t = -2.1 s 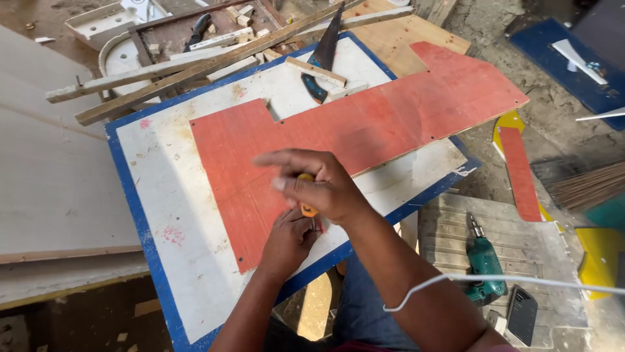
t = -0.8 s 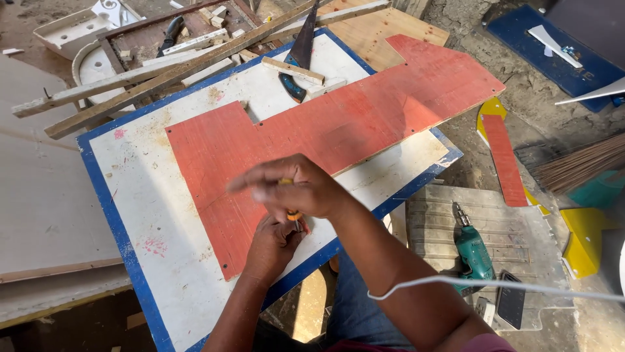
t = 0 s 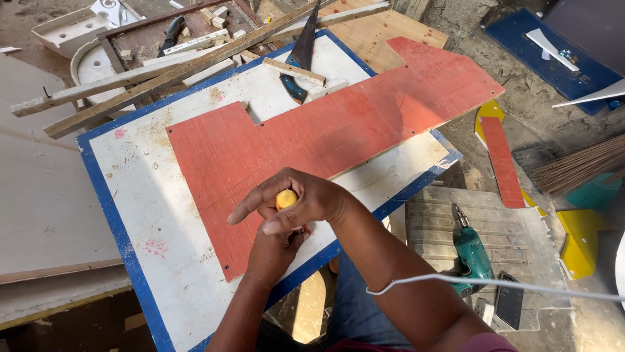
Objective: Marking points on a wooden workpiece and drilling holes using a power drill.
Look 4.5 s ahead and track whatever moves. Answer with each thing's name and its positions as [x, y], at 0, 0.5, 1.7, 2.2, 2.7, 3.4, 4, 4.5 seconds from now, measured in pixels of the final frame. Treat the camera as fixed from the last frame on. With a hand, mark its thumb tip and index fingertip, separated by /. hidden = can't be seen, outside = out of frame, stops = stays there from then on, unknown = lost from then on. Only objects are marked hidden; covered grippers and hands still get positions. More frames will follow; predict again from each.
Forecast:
orange and yellow handled screwdriver: [286, 200] [293, 180] [292, 191] [292, 206] [280, 184] [283, 192] [300, 202] [279, 204]
right hand: [266, 228]/[238, 215] [259, 171]/[257, 167] [261, 195]/[244, 175] [258, 194]/[237, 181] [249, 190]/[238, 183] [249, 195]/[243, 191] [288, 158]/[276, 146] [249, 222]/[232, 211]

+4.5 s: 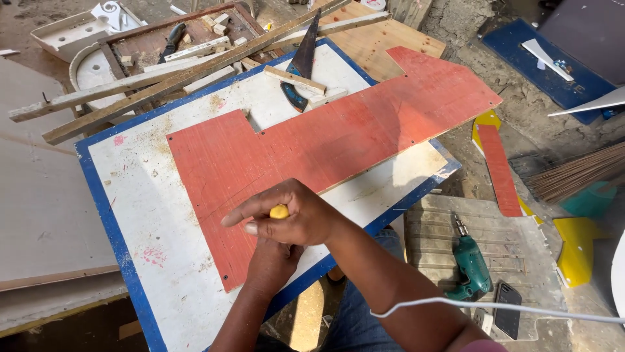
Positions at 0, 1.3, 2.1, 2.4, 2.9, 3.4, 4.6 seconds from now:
orange and yellow handled screwdriver: [279, 213] [289, 218] [282, 199] [293, 191] [280, 204] [286, 203] [291, 204]
right hand: [249, 231]/[232, 221] [259, 218]/[246, 209] [256, 221]/[231, 203] [271, 183]/[257, 167] [253, 229]/[238, 216] [258, 226]/[248, 212] [260, 206]/[244, 190]

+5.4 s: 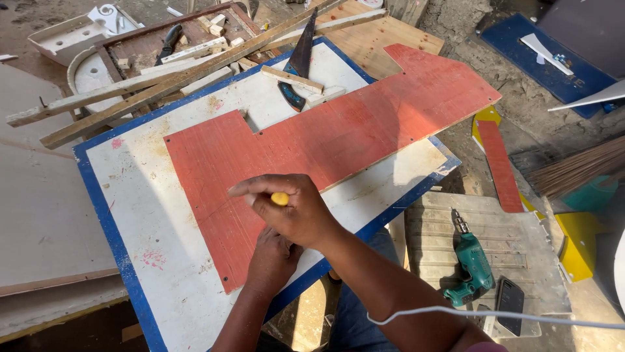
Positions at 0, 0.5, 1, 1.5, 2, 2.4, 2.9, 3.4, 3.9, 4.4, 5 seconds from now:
orange and yellow handled screwdriver: [280, 199] [284, 201] [300, 209] [267, 212] [283, 207] [286, 206] [278, 216] [296, 192] [280, 199] [285, 206] [287, 200]
right hand: [251, 201]/[236, 192] [256, 227]/[241, 213] [272, 202]/[259, 199] [239, 229]/[215, 215] [251, 221]/[246, 215] [259, 225]/[244, 215] [253, 246]/[241, 228] [266, 182]/[260, 165] [254, 224]/[224, 193] [250, 205]/[240, 196] [262, 195]/[250, 189]

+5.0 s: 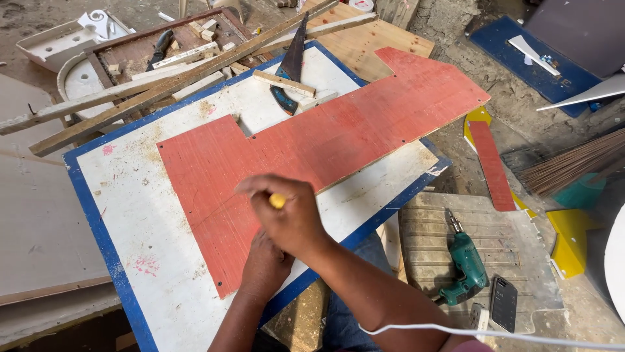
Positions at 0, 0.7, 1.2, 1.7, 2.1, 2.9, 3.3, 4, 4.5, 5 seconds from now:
orange and yellow handled screwdriver: [277, 201] [272, 207] [276, 214] [282, 198] [270, 224] [270, 213] [278, 204] [266, 226] [280, 216] [280, 196]
right hand: [253, 197]/[240, 191] [243, 218]/[231, 213] [259, 248]/[243, 230] [251, 195]/[248, 186] [243, 247]/[218, 239] [241, 237]/[232, 230] [245, 196]/[266, 219] [234, 245]/[260, 248] [245, 204]/[260, 202] [250, 187]/[267, 210]

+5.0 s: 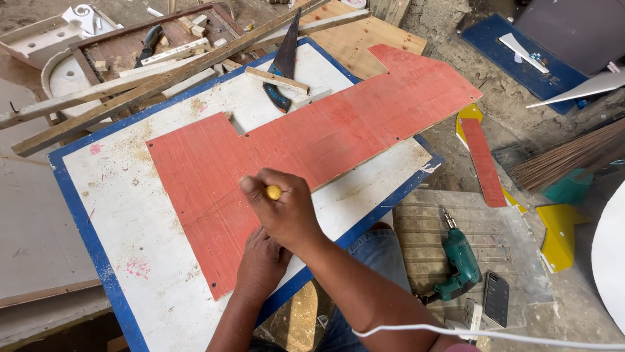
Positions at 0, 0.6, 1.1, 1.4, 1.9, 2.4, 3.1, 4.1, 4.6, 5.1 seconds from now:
orange and yellow handled screwdriver: [273, 194] [255, 209] [268, 203] [265, 214] [271, 210] [281, 205] [272, 203] [266, 208] [264, 201] [272, 198]
right hand: [243, 184]/[261, 207] [227, 230]/[245, 228] [234, 210]/[258, 218] [248, 249]/[261, 237] [239, 231]/[240, 222] [258, 224]/[255, 222] [240, 202]/[231, 196] [242, 221]/[229, 218] [238, 228]/[238, 223] [240, 215]/[267, 216]

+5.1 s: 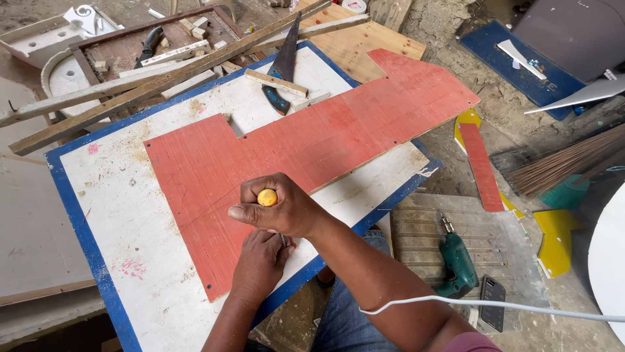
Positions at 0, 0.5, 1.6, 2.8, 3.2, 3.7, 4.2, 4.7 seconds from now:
orange and yellow handled screwdriver: [268, 198] [264, 200] [258, 202] [381, 180] [406, 228] [376, 243] [378, 244] [377, 248]
large red notched plywood panel: [306, 143] [306, 143] [306, 143] [306, 143] [306, 143] [306, 143] [306, 143] [316, 150]
left hand: [290, 250]/[287, 249] [291, 250]/[288, 244] [280, 254]/[279, 242] [266, 236]/[274, 220] [175, 242]/[170, 230] [249, 253]/[226, 218] [203, 258]/[172, 245] [204, 246]/[206, 265]
right hand: [235, 215]/[262, 216] [230, 210]/[256, 216] [228, 192]/[250, 215] [393, 156]/[409, 155] [438, 239]/[438, 234] [381, 260]/[376, 258] [368, 265]/[372, 253] [368, 267]/[368, 261]

